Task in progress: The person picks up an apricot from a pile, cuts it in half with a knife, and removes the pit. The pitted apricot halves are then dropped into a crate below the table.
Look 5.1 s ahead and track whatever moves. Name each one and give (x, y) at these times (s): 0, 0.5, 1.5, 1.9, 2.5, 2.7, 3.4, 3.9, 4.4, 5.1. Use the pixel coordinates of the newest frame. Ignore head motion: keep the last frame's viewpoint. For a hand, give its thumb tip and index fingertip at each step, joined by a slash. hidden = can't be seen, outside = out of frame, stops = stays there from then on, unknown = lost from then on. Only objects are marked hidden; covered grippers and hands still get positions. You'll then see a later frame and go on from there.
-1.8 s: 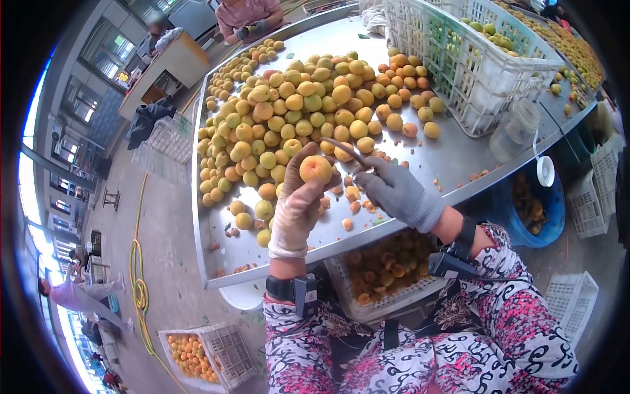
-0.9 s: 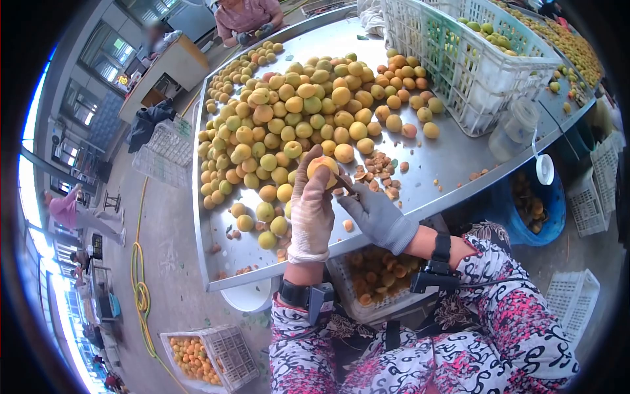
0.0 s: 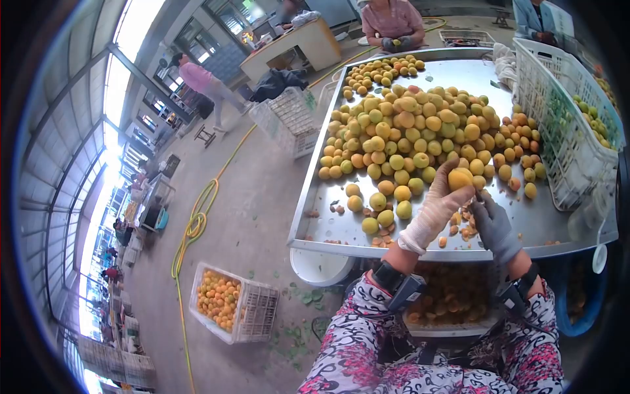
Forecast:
curved knife with red handle: (477, 195) (479, 195) (470, 198) (467, 202) (500, 197) (503, 195) (508, 204) (485, 212) (548, 180) (546, 180)
yellow-orange apricot: (460, 179) (462, 178) (461, 183) (458, 187) (487, 210) (487, 206) (481, 205) (453, 192) (492, 222) (490, 226)
left hand: (468, 183)/(464, 165) (469, 182)/(464, 168) (452, 170)/(464, 177) (450, 172)/(462, 178) (499, 223)/(489, 190) (499, 215)/(486, 186) (474, 191)/(476, 188) (445, 175)/(463, 176) (492, 203)/(498, 212) (488, 203)/(499, 213)
right hand: (475, 204)/(472, 202) (475, 205)/(472, 203) (464, 210)/(469, 199) (462, 209)/(464, 197) (494, 194)/(482, 196) (497, 192)/(484, 191) (490, 201)/(493, 193) (478, 226)/(475, 230) (535, 166)/(531, 177) (538, 161)/(533, 184)

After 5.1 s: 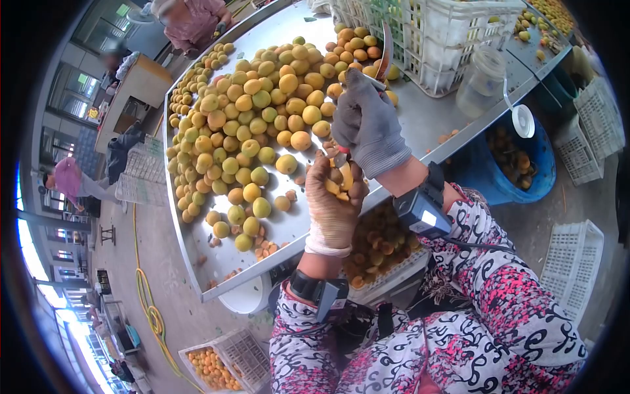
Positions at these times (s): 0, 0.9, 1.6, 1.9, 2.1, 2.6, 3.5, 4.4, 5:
curved knife with red handle: (376, 85) (363, 92) (384, 168) (386, 168) (388, 168) (381, 163) (369, 122) (383, 182) hidden
yellow-orange apricot: (339, 180) (318, 171) hidden hidden hidden hidden hidden hidden hidden
left hand: (320, 157)/(343, 158) (306, 153)/(328, 152) (341, 236)/(345, 227) unknown
right hand: (348, 70)/(359, 102) (327, 91)/(323, 94) (343, 112)/(328, 116) unknown

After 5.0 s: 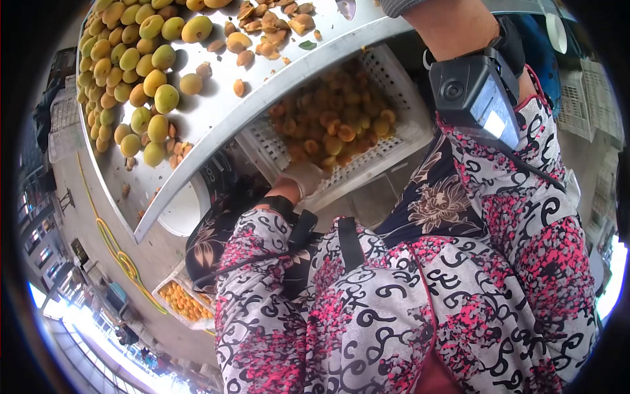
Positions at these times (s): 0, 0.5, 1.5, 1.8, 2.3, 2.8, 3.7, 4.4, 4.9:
yellow apricot: (197, 29) (197, 29) (197, 29) (197, 29) (197, 29) (184, 23) (138, 9) (158, 6) (168, 15)

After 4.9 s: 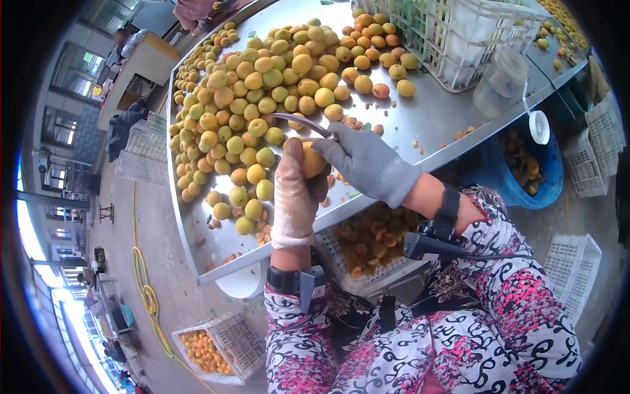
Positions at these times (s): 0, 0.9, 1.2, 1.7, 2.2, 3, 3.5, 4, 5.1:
curved knife with red handle: (328, 136) (318, 143) (325, 126) (327, 131) (338, 108) (313, 149) (315, 148) (313, 150) (312, 154)
yellow apricot: (309, 160) (285, 140) (294, 148) (315, 154) (297, 148) (289, 141) (292, 135) (282, 139) (295, 144)
left hand: (287, 141)/(320, 148) (271, 141)/(280, 116) (282, 149)/(292, 120) (310, 150)/(318, 132) (298, 145)/(289, 125) (271, 140)/(283, 122) (278, 134)/(307, 124) (265, 136)/(295, 123) (277, 132)/(296, 126)
right hand: (317, 146)/(327, 147) (314, 156)/(317, 147) (321, 141)/(320, 141) (321, 142)/(328, 139) (337, 117)/(350, 116) (309, 160)/(315, 151) (311, 162)/(321, 156) (311, 166)/(314, 153) (310, 168)/(315, 154)

